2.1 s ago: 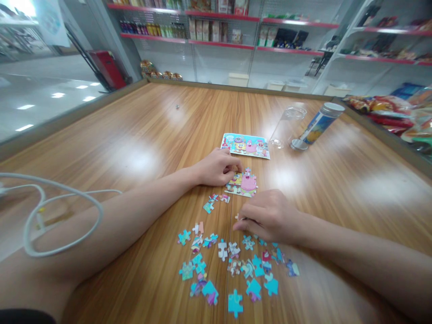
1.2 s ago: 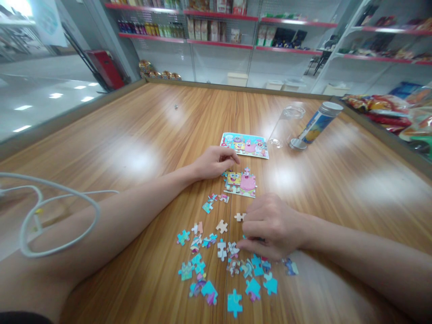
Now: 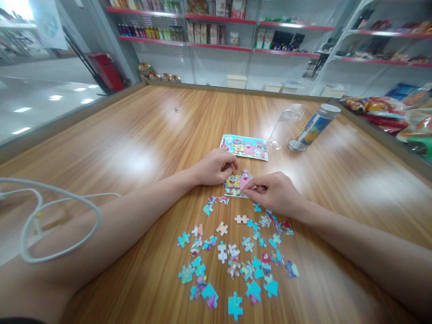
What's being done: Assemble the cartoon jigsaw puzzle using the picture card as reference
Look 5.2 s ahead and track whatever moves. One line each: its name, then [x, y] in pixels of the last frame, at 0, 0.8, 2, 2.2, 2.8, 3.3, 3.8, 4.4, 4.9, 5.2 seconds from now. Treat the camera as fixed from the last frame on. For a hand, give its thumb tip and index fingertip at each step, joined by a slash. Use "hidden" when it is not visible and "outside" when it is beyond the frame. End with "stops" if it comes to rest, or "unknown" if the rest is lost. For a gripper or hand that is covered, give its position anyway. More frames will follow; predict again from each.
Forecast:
red patterned puzzle piece with beige back: [222, 229] [222, 229] [222, 229] [222, 229] [227, 234] [228, 218] stops
teal and pink puzzle piece with beige back: [241, 219] [241, 219] [238, 213] [239, 208] stops
left hand: [231, 169]/[236, 172] [236, 175]/[240, 178] [235, 175]/[241, 177] [236, 175]/[241, 178] [236, 175]/[241, 178] [237, 175]/[242, 178] [237, 175]/[242, 178] [232, 156]/[236, 156] [231, 158]/[235, 158] [233, 162]/[237, 163]
right hand: [247, 191]/[246, 191] [259, 217]/[272, 206] [241, 215]/[245, 215] [238, 216]/[232, 209] [234, 239]/[232, 232] [242, 214]/[235, 213] [238, 222]/[233, 219] [244, 203]/[240, 201] [252, 184]/[247, 183] [251, 193]/[243, 191]

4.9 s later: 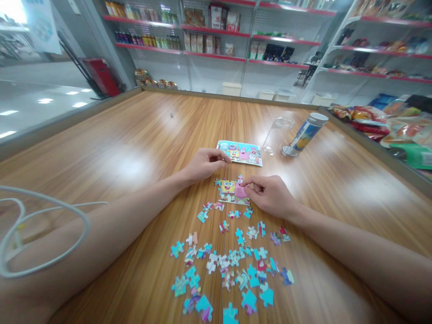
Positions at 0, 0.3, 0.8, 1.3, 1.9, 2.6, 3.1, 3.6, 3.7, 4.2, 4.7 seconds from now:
left hand: [226, 164]/[230, 164] [228, 168]/[231, 168] [228, 162]/[230, 162] [230, 162]/[231, 162] [232, 168]/[219, 174] [235, 177]/[220, 182] stops
right hand: [247, 189]/[242, 188] [246, 198]/[238, 197] [249, 190]/[241, 189] [244, 196]/[238, 193] [248, 195]/[241, 194] [248, 194]/[241, 194] [245, 194]/[241, 193] [262, 217]/[260, 213] [267, 227]/[260, 218] [265, 228]/[258, 225] [262, 224]/[258, 220]

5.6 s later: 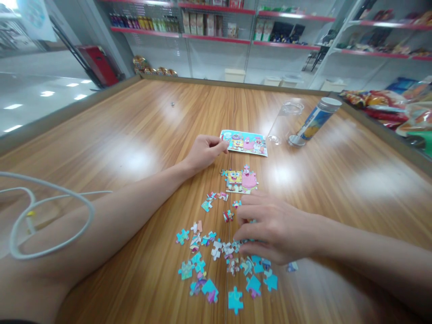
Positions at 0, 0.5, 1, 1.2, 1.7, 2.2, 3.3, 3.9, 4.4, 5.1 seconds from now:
pale multicolored puzzle piece: [246, 265] [246, 265] [244, 258] [243, 255] [241, 249] [241, 241] [244, 184] [241, 182] hidden hidden
white and teal puzzle piece: [228, 249] [233, 232] [235, 226] stops
partly assembled cartoon puzzle: [242, 181] [242, 181] [242, 181] [242, 181] [242, 181] [242, 181] [242, 181] [242, 180] [248, 174] [246, 176]
left hand: [230, 143]/[227, 155] [230, 144]/[227, 156] [230, 145]/[228, 156] [231, 145]/[228, 156] [231, 145]/[228, 156] [231, 145]/[228, 157] [223, 138]/[221, 151] [240, 188]/[242, 183] [235, 174]/[239, 176] [237, 185]/[238, 178]
right hand: [240, 252]/[243, 244] [239, 230]/[234, 227] [246, 268]/[247, 250] [243, 265]/[246, 251] [243, 258]/[244, 247] [240, 253]/[241, 240] [244, 190]/[241, 184] [249, 183]/[246, 183] [253, 178]/[253, 178] [252, 180]/[245, 173]

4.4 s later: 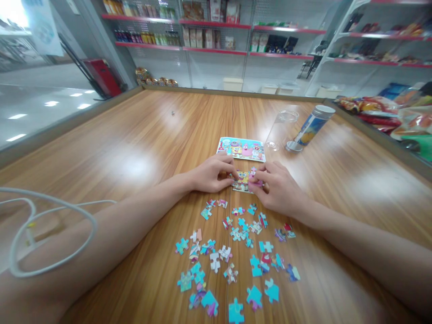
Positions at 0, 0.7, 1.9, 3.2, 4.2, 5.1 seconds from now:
left hand: [234, 181]/[238, 183] [236, 192]/[237, 184] [235, 186]/[236, 189] [234, 173]/[231, 172] [234, 174]/[230, 173] [231, 167]/[228, 168]
right hand: [252, 185]/[253, 185] [252, 187]/[244, 179] [251, 188]/[240, 181] [250, 188]/[239, 182] [246, 221]/[240, 213] [237, 248]/[239, 230]

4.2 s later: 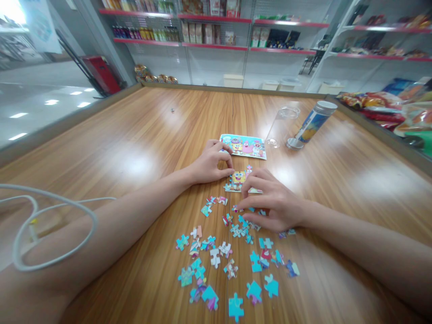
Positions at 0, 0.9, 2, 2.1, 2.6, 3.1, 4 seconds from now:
small turquoise puzzle piece: [249, 238] hidden [245, 234] [245, 233] [247, 180] [245, 185] hidden
left hand: [234, 172]/[230, 171] [231, 164]/[228, 166] [231, 165]/[228, 166] [231, 165]/[228, 166] [231, 165]/[229, 166] [205, 155]/[214, 144] [243, 188]/[241, 179]
right hand: [245, 218]/[239, 210] [237, 245]/[238, 227] [246, 251]/[247, 233] [245, 245]/[249, 234] [250, 181]/[246, 180] [244, 189]/[248, 188] [249, 189]/[246, 183]

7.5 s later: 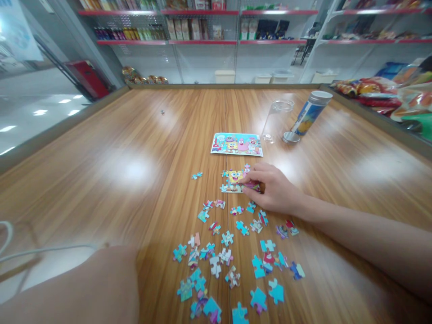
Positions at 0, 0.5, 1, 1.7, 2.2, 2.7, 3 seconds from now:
right hand: [246, 188]/[243, 186] [246, 188]/[243, 186] [245, 188]/[241, 186] [245, 188]/[242, 186] [247, 185]/[241, 185] [257, 163]/[253, 162] [267, 161]/[264, 155]

